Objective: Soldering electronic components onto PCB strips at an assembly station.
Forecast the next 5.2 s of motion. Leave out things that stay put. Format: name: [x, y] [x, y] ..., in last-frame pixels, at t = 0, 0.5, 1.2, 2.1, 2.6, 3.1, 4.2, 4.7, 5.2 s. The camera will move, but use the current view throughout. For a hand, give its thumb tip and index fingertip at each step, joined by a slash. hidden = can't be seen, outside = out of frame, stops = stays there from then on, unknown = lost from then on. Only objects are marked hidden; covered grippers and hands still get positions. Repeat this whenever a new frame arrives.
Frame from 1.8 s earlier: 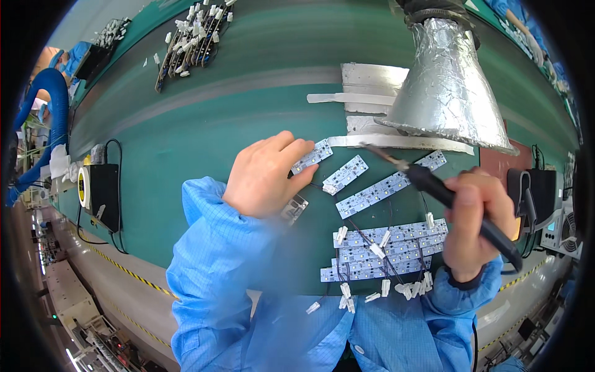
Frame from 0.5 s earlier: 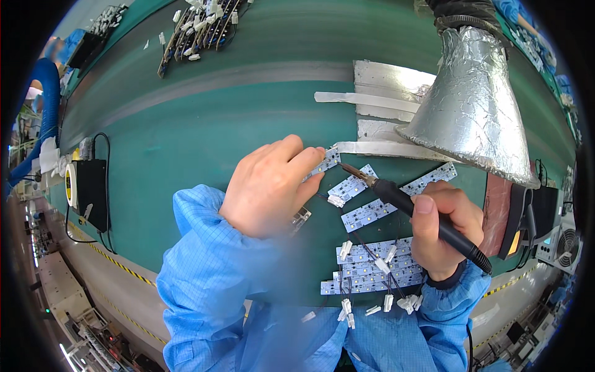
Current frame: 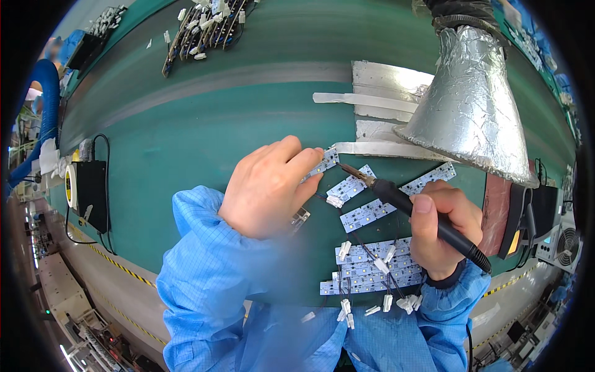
black soldering iron: [409, 206] [444, 219] [450, 221] [379, 248] [377, 245] [376, 243] [466, 241] [473, 242] [485, 244]
short white LED board with wire: [320, 164] [286, 135] stops
short white LED board with wire: [298, 219] [298, 219] [309, 218] [306, 193] [307, 193] [307, 192] [283, 201] [283, 208] [293, 231]
short white LED board with wire: [351, 185] [351, 185] [351, 185] [351, 185] [351, 185] [351, 185] [351, 185] [351, 185] [314, 229]
left hand: [313, 177]/[316, 157] [282, 205]/[268, 180] [299, 224]/[317, 201] [292, 213]/[297, 190] [294, 213]/[299, 190] [293, 213]/[298, 190] [297, 249]/[318, 234] [315, 242]/[335, 234] [287, 191]/[291, 184]
right hand: [413, 201]/[423, 206] [480, 217]/[466, 223] [484, 221]/[471, 223] [384, 252]/[397, 248] unknown

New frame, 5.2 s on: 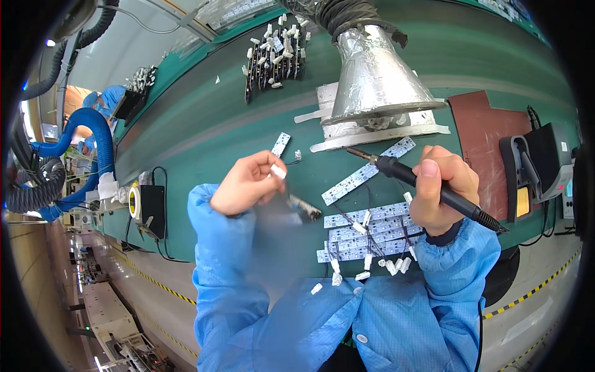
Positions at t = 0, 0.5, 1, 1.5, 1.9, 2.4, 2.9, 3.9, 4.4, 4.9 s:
black soldering iron: [416, 180] [421, 181] [523, 237] [491, 241] [490, 243] [493, 240] [493, 236] [499, 233] stops
short white LED board with wire: [280, 145] [294, 140] [279, 182] [461, 37] [451, 19] stops
short white LED board with wire: [294, 212] [305, 197] [281, 185] [466, 29] [454, 8] stops
short white LED board with wire: [306, 207] [311, 202] [287, 188] [468, 33] [464, 16] stops
bundle of wired PCB strips: [276, 56] [276, 56] [276, 56] [276, 56] [276, 56] [276, 56] [276, 56] [311, 36] [308, 33] [293, 26]
left hand: [280, 180]/[284, 176] [311, 168]/[306, 148] [282, 188]/[284, 158] [468, 11]/outside outside [419, 69]/[464, 65] [320, 77]/[283, 50] [344, 45]/[308, 27] [336, 25]/[330, 25] [280, 19]/[280, 22]
right hand: [425, 165]/[427, 176] [426, 165]/[427, 174] [533, 254]/[523, 245] [488, 263]/[494, 248] [490, 262]/[491, 251] [496, 256]/[495, 246] [499, 252]/[495, 241] [506, 249]/[502, 238] stops

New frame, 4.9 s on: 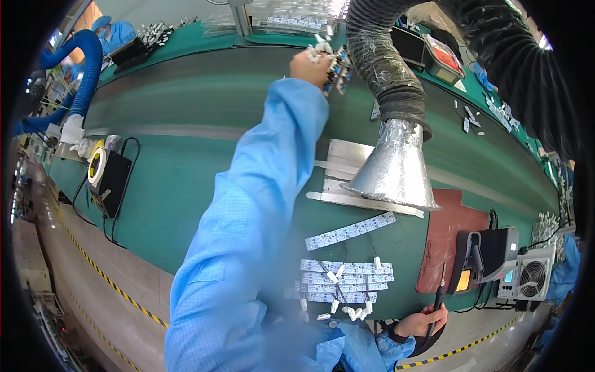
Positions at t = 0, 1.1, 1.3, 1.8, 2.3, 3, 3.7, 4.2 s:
black soldering iron: [438, 300] [436, 298] [432, 302] [429, 304] [431, 302] [468, 288] [434, 253] [444, 250]
bundle of wired PCB strips: [333, 67] [166, 175] stops
PCB strip with blue components: [376, 111] hidden hidden [388, 92] [210, 156] [215, 176] stops
long white LED strip: [351, 232] [351, 232] [351, 232] [351, 232] [351, 232] [363, 228] [365, 227] [356, 229]
left hand: [327, 55]/[323, 57] [143, 168]/[121, 136] [293, 130]/[296, 97] [378, 113]/[376, 100] [177, 186]/[177, 173] [328, 237]/[333, 222] [328, 245]/[336, 228] [325, 246]/[328, 230]
right hand: [445, 311]/[439, 303] [442, 312]/[437, 302] [436, 315]/[432, 307] [431, 315]/[429, 309] [434, 317]/[432, 309] [490, 303]/[475, 295] [459, 249]/[441, 254] [472, 248]/[452, 255]

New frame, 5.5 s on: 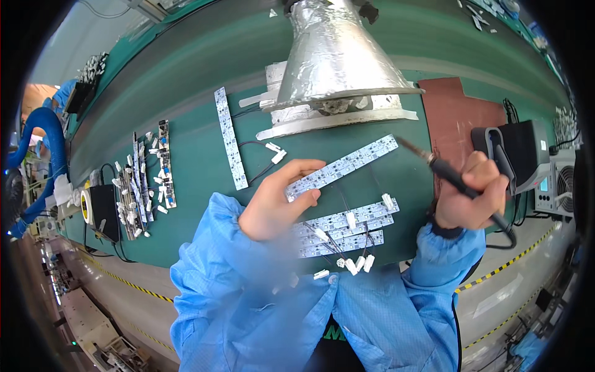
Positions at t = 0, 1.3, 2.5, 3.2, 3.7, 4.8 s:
black soldering iron: [454, 179] [366, 211] [408, 188] [410, 188] [409, 188] [440, 165]
right hand: [501, 181]/[471, 189] [394, 224]/[388, 223] [436, 180]/[422, 190] [436, 179]/[423, 190] [436, 177]/[422, 190] [471, 148]/[450, 163]

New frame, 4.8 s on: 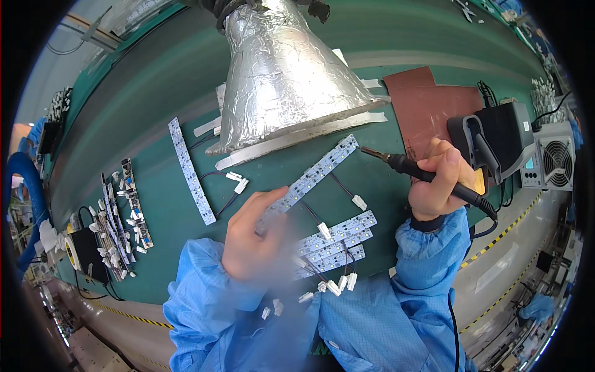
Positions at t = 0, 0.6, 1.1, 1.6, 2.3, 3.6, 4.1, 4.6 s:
black soldering iron: [416, 170] [416, 169] [442, 160] [436, 161] [457, 163] [352, 237] [382, 225] [393, 197]
long white LED strip: [309, 179] [309, 180] [283, 199] [189, 172] stops
long white LED strip: [332, 234] [332, 234] [332, 234] [332, 234] [318, 197] [315, 176] stops
left hand: [280, 218]/[283, 192] [281, 219]/[282, 192] [251, 241]/[247, 211] [194, 213]/[172, 192] [289, 229]/[288, 204] [288, 210]/[288, 184] stops
right hand: [449, 149]/[427, 166] [450, 148]/[427, 165] [481, 141]/[455, 160] [470, 137]/[445, 157] [496, 151]/[469, 168] [376, 242]/[371, 239] [425, 229]/[402, 223] [431, 186]/[406, 195]

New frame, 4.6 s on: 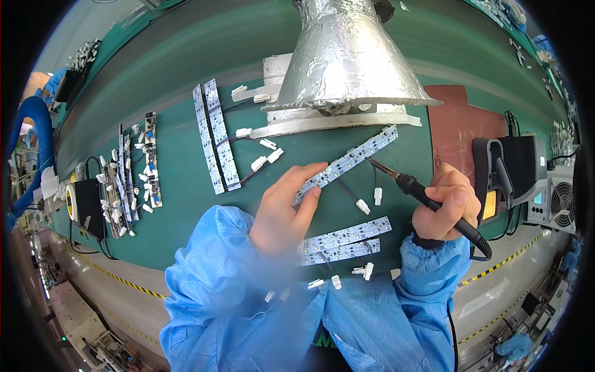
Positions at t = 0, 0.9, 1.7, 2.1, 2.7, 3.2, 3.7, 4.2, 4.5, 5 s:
black soldering iron: [423, 195] [420, 194] [450, 172] [449, 171] [450, 173] [470, 167] [463, 165] [462, 166] [461, 166] [473, 172]
long white LED strip: [347, 163] [347, 162] [350, 159] [350, 158] [350, 159] [328, 181] [223, 132] stops
long white LED strip: [343, 237] [343, 237] [343, 237] [343, 237] [343, 237] [343, 237] [343, 237] [343, 237] [334, 239] [338, 178]
left hand: [314, 190]/[321, 167] [313, 190]/[321, 168] [312, 190]/[317, 167] [310, 195]/[316, 172] [311, 193]/[315, 172] [298, 215]/[296, 183] [209, 169]/[188, 151] [224, 183]/[204, 152] [288, 261]/[290, 229] [308, 202]/[311, 176]
right hand: [461, 190]/[433, 196] [456, 187]/[430, 193] [482, 159]/[457, 170] [480, 155]/[455, 168] [481, 155]/[455, 169] [503, 158]/[481, 166] [492, 149]/[471, 164] [493, 150]/[471, 165] [493, 151]/[471, 169] [512, 166]/[486, 177]

